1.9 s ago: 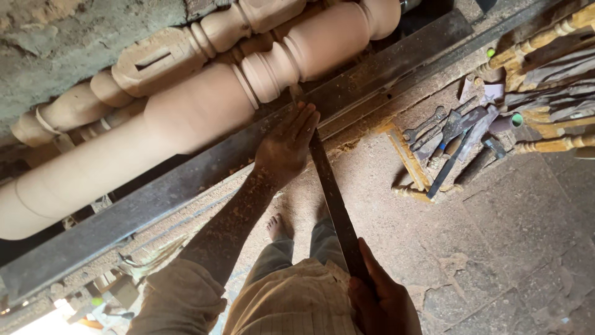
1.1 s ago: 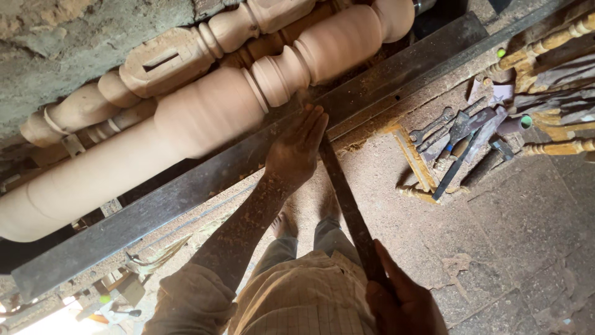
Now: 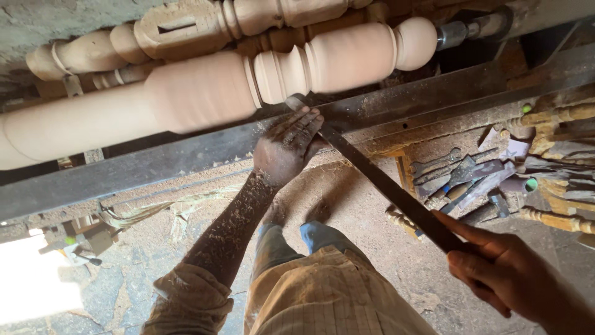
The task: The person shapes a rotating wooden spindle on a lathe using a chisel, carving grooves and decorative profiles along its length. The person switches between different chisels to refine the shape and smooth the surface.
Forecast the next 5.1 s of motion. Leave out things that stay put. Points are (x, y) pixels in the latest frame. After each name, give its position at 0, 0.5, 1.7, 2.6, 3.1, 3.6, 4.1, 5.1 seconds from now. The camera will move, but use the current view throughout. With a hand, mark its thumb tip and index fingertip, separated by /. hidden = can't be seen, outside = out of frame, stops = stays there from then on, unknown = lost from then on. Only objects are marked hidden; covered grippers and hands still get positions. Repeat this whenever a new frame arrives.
long round-nosed steel chisel: (383, 182) (351, 208) (359, 243) (432, 184) (461, 161) stops
wide flat chisel with blue band: (448, 186) (448, 186) (448, 186) (466, 190) (475, 192) (363, 193) (354, 161) (381, 135)
left hand: (326, 142)/(318, 120) (317, 141)/(319, 118) (305, 183)/(314, 163) (299, 259)/(292, 242) (314, 262)/(308, 246) (335, 179)/(339, 163) (319, 149)/(327, 126) (344, 143)/(334, 116)
right hand: (456, 259)/(441, 221) (379, 299)/(385, 258) outside/(397, 300) (442, 171)/(442, 180) (469, 196)/(464, 198) (370, 227)/(371, 187) (365, 196)/(362, 155) (402, 163)/(384, 132)

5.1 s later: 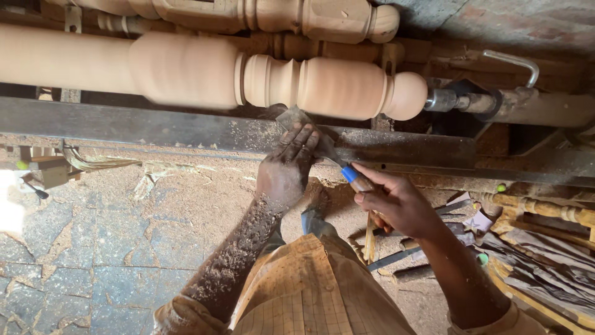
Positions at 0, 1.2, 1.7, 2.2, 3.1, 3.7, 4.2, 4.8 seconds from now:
wide flat chisel with blue band: (346, 170) (343, 170) (294, 191) (277, 189) (279, 187) (237, 185) (238, 183) (277, 189)
left hand: (316, 164)/(314, 136) (321, 156)/(314, 133) (273, 157)/(292, 149) (268, 158)/(278, 148) (259, 162)/(281, 147) (242, 169)/(260, 142) (241, 160)/(261, 145) (265, 158)/(281, 151)
right hand: (360, 202)/(356, 167) (358, 199)/(355, 166) (281, 227)/(300, 196) (257, 220)/(282, 189) (263, 222)/(290, 191) (204, 208)/(248, 189) (202, 207)/(251, 184) (265, 226)/(288, 184)

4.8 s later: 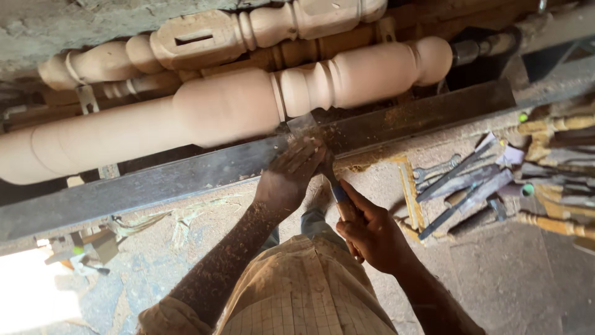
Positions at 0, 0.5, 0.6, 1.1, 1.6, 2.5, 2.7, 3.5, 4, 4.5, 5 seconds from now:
wide flat chisel with blue band: (336, 188) (345, 181) (347, 180) (351, 177) (346, 181) (309, 196) (296, 196) (327, 194) (345, 185) (352, 179) (354, 175)
left hand: (311, 164)/(324, 152) (316, 168)/(326, 148) (315, 165)/(326, 147) (322, 163)/(329, 142) (318, 161)/(331, 143) (296, 172)/(313, 152) (289, 174)/(306, 154) (302, 172)/(317, 154) (324, 172)/(328, 151) (326, 163)/(331, 145) (322, 161)/(332, 141)
right hand: (341, 225)/(344, 180) (359, 221)/(352, 172) (362, 219)/(354, 171) (369, 212)/(356, 169) (356, 219)/(350, 172) (292, 233)/(319, 192) (274, 233)/(307, 195) (322, 229)/(335, 188) (353, 221)/(350, 175) (365, 214)/(355, 169) (368, 210)/(357, 166)

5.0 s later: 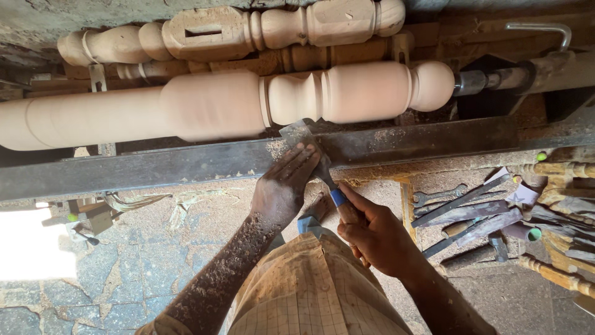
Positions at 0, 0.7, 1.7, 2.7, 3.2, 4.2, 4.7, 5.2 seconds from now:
wide flat chisel with blue band: (335, 192) (330, 195) (401, 255) (421, 243) (399, 238) (403, 297) (480, 231) hidden
left hand: (306, 172)/(317, 154) (306, 175)/(315, 157) (300, 89)/(306, 72) (305, 85)/(312, 75) (282, 231)/(285, 222) (261, 246)/(266, 232) (316, 267)/(313, 256) (318, 259)/(311, 247)
right hand: (341, 230)/(341, 183) (334, 235)/(339, 183) (390, 287)/(408, 250) (410, 275)/(429, 243) (393, 275)/(410, 236) (387, 296)/(382, 294) (450, 216)/(453, 218) (433, 243)/(457, 241)

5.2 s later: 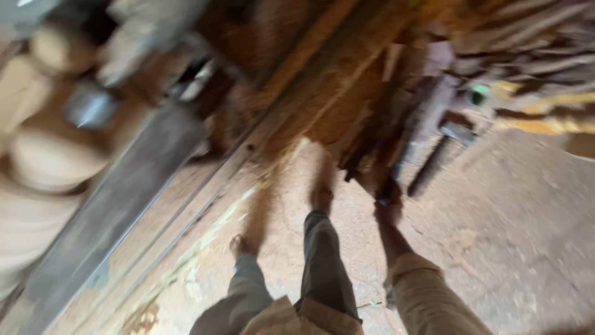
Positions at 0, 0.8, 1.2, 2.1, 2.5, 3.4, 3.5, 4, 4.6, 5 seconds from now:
long dark pointed chisel: (398, 167) (379, 183) (360, 226) outside outside outside outside outside outside outside
left hand: (249, 308)/(245, 292) (242, 328)/(236, 310) outside/(186, 326) (71, 333)/(53, 332) outside outside/(43, 331) outside outside outside outside/(48, 332)
right hand: (380, 182)/(403, 162) (369, 186)/(370, 200) (351, 248)/(355, 259) outside outside outside outside outside outside outside

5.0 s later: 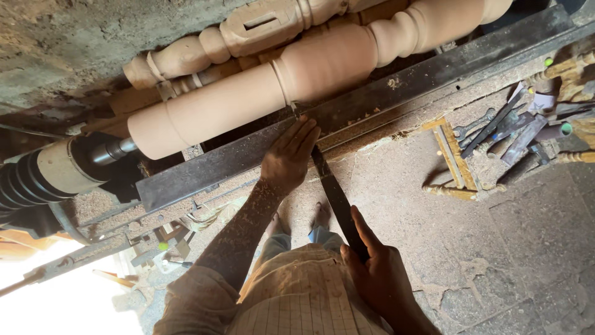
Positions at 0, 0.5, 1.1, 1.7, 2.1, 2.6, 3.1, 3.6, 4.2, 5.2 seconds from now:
long dark pointed chisel: (335, 194) (338, 190) (333, 193) (312, 203) (306, 202) (312, 201) (305, 200) (306, 203) (302, 202) (347, 183)
left hand: (307, 138)/(317, 130) (304, 139)/(316, 128) (305, 141)/(311, 131) (296, 149)/(304, 128) (301, 145)/(304, 126) (296, 147)/(303, 129) (293, 147)/(300, 126) (298, 147)/(303, 130) (294, 144)/(302, 125) (322, 140)/(322, 126)
right hand: (342, 247)/(356, 201) (350, 243)/(361, 198) (347, 251)/(354, 204) (312, 256)/(328, 212) (302, 249)/(323, 211) (315, 253)/(332, 210) (300, 248)/(320, 209) (306, 254)/(324, 212) (296, 250)/(316, 210) (363, 231)/(370, 193)

